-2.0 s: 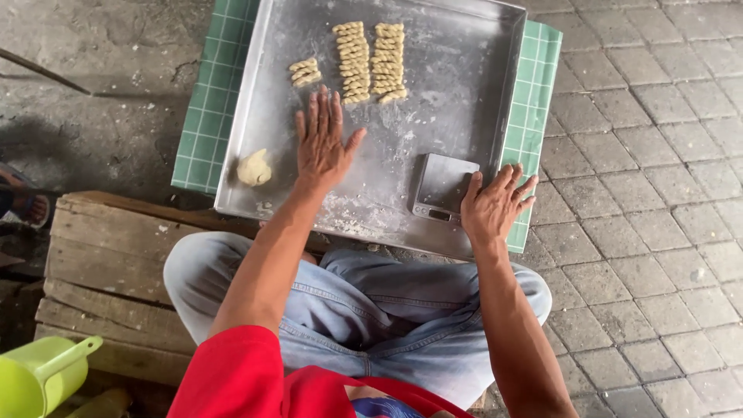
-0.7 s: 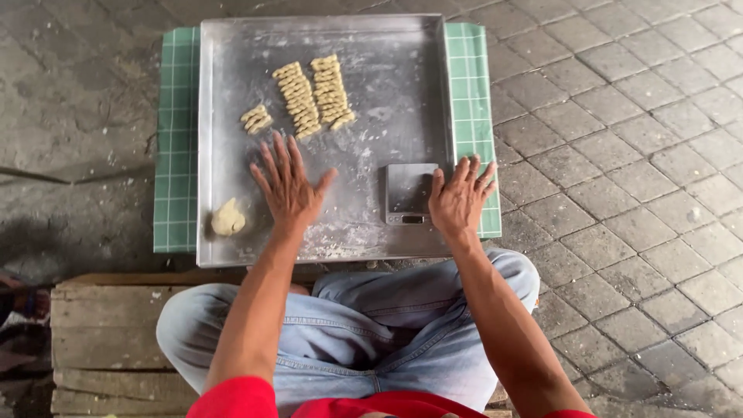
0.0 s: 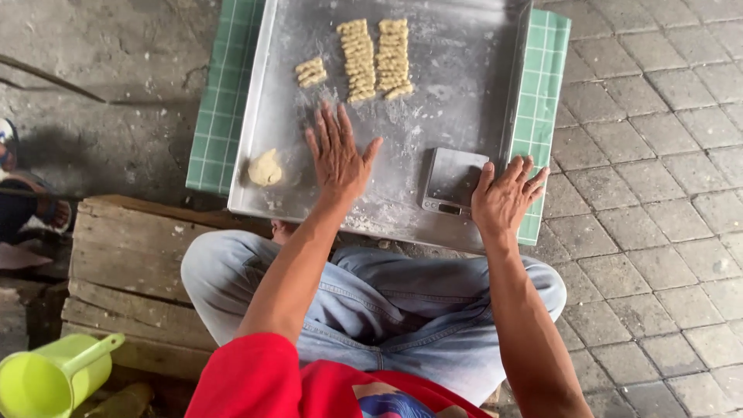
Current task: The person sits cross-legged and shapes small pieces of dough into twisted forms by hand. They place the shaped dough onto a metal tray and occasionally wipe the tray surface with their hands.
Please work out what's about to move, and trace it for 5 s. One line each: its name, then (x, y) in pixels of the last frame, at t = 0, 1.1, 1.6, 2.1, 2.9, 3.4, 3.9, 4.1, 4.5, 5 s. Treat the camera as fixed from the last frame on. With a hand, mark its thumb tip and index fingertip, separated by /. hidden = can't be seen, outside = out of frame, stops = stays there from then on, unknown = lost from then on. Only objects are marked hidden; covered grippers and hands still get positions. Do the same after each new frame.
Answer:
thin dough strand for a twist: hidden hidden hidden hidden (343, 145) (338, 154) (333, 163) (333, 166) (339, 158) (343, 164)
left hand: (380, 138)/(339, 106) (396, 144)/(348, 114) (337, 101)/(283, 84) (381, 125)/(334, 96) (349, 172)/(344, 134) (341, 175)/(328, 138) (342, 199)/(326, 168) (338, 198)/(317, 161) (326, 165)/(330, 157) (348, 181)/(340, 140)
right hand: (487, 166)/(517, 158) (488, 164)/(518, 158) (489, 162)/(520, 158) (487, 162)/(516, 158) (486, 164)/(516, 159) (326, 165)/(337, 131) (332, 198)/(346, 166) (338, 199)/(350, 167) (346, 158)/(348, 151) (332, 164)/(346, 136)

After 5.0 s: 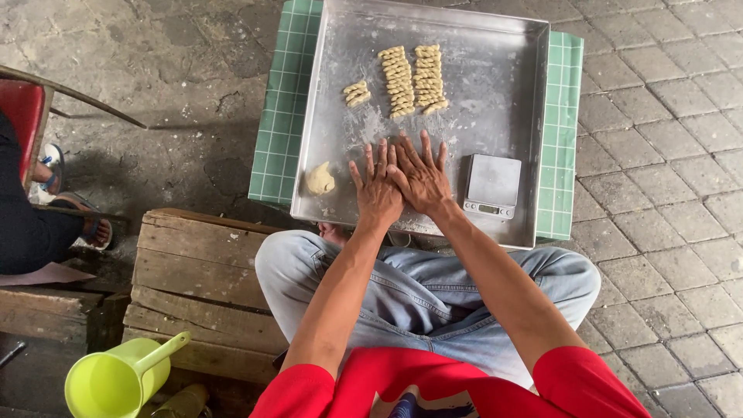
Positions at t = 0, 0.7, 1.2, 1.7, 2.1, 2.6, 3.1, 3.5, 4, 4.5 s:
thin dough strand for a twist: (393, 170) (399, 178) (402, 155) (401, 171) (400, 180) (406, 175) (424, 150) (432, 152) (435, 145) (432, 142)
left hand: (399, 184)/(392, 148) (389, 191)/(382, 168) (394, 168)/(392, 138) (411, 206)/(393, 173) (402, 217)/(385, 187) (392, 178)/(391, 178) (433, 155)/(433, 146) (437, 151)/(436, 146) (433, 147)/(433, 140) (435, 138)/(430, 121)
right hand: (387, 169)/(395, 144) (417, 197)/(417, 170) (398, 155)/(405, 140) (398, 200)/(410, 171) (408, 207)/(419, 185) (437, 184)/(443, 175) (438, 145)/(436, 148) (448, 148)/(446, 154) (442, 148)/(446, 148) (438, 153)/(441, 150)

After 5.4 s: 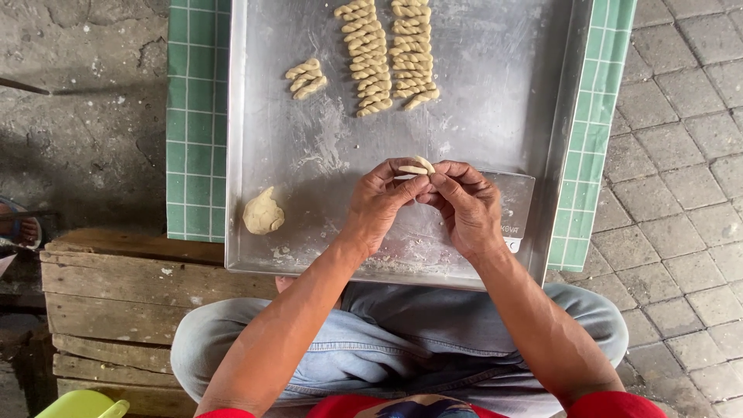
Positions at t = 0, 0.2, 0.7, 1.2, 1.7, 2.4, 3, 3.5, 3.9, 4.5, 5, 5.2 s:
left hand: (429, 178)/(422, 166) (429, 180)/(424, 168) (427, 178)/(421, 166) (428, 172)/(424, 166) (421, 170)/(420, 161) (419, 169)/(410, 157) (414, 162)/(415, 154) (417, 164)/(418, 156) (413, 160)/(413, 156) (408, 162)/(413, 152) stops
right hand: (434, 177)/(433, 171) (437, 175)/(436, 173) (436, 174)/(435, 170) (428, 180)/(436, 166) (423, 178)/(428, 167) (421, 186)/(426, 169) (425, 180)/(425, 162) (421, 185)/(422, 166) (419, 184)/(421, 163) (424, 185)/(423, 169) (425, 180)/(428, 168) (429, 175)/(433, 165)

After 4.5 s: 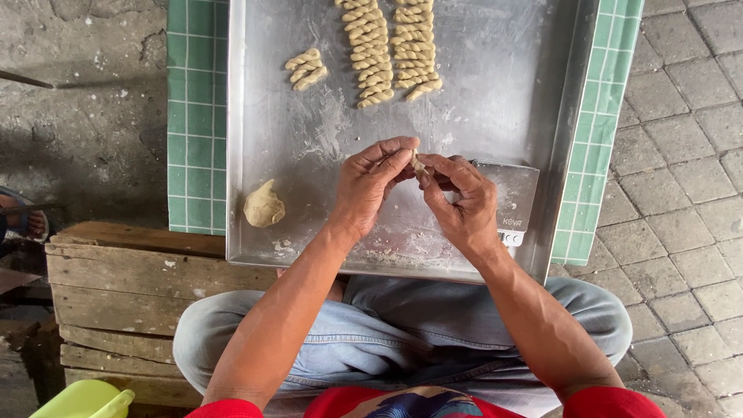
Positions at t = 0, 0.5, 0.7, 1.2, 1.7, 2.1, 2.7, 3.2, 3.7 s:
thin dough strand for a twist: (418, 164) (419, 161) (420, 155) (422, 159) (410, 161) (406, 161) (408, 161) (404, 159) (324, 91)
left hand: (410, 153)/(414, 142) (409, 152)/(409, 143) (408, 148)/(409, 144) (411, 153)/(407, 147) (402, 164)/(406, 155) (399, 160)/(398, 158) (402, 169)/(404, 156) (393, 160)/(394, 158) (312, 95)/(310, 89)
right hand: (425, 176)/(425, 159) (427, 171)/(429, 159) (430, 166)/(434, 156) (426, 165)/(435, 156) stops

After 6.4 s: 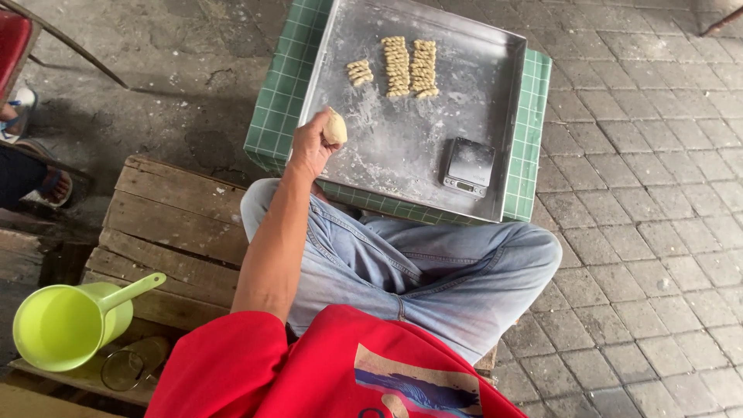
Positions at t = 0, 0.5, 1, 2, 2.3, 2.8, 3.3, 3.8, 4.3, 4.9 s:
large lump of dough: (333, 128) (339, 125) (342, 127) (358, 142) (314, 137) (308, 145) stops
small bit of dough: hidden hidden hidden (387, 143) (456, 143) (427, 156) (397, 169) stops
left hand: (327, 108)/(333, 117) (352, 123)/(334, 112) (357, 136)/(336, 109) (369, 152)/(367, 137) (319, 145)/(315, 132) (401, 167)/(394, 153) (397, 161)/(392, 164) (393, 161)/(393, 167) (395, 161)/(393, 163) (397, 164)/(398, 165)

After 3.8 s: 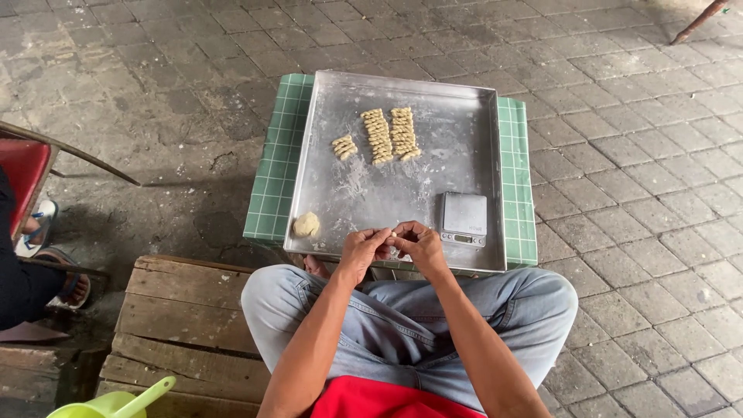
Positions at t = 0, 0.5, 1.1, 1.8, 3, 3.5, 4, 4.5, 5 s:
small bit of dough: (392, 236) (395, 233) (396, 236) (400, 237) hidden (453, 202) (397, 227) (395, 233) (396, 234)
left hand: (389, 229)/(391, 235) (391, 228)/(389, 230) (393, 232)/(395, 231) (397, 228)/(399, 234) (394, 222)/(401, 244) (376, 215)/(389, 227) (394, 226)/(391, 226) stops
right hand: (386, 239)/(394, 231) (394, 237)/(399, 231) (394, 238)/(397, 229) (394, 239)/(399, 230) (394, 236)/(399, 229) (452, 214)/(460, 202) (400, 236)/(397, 224) (390, 242)/(396, 225) (389, 235)/(394, 226)

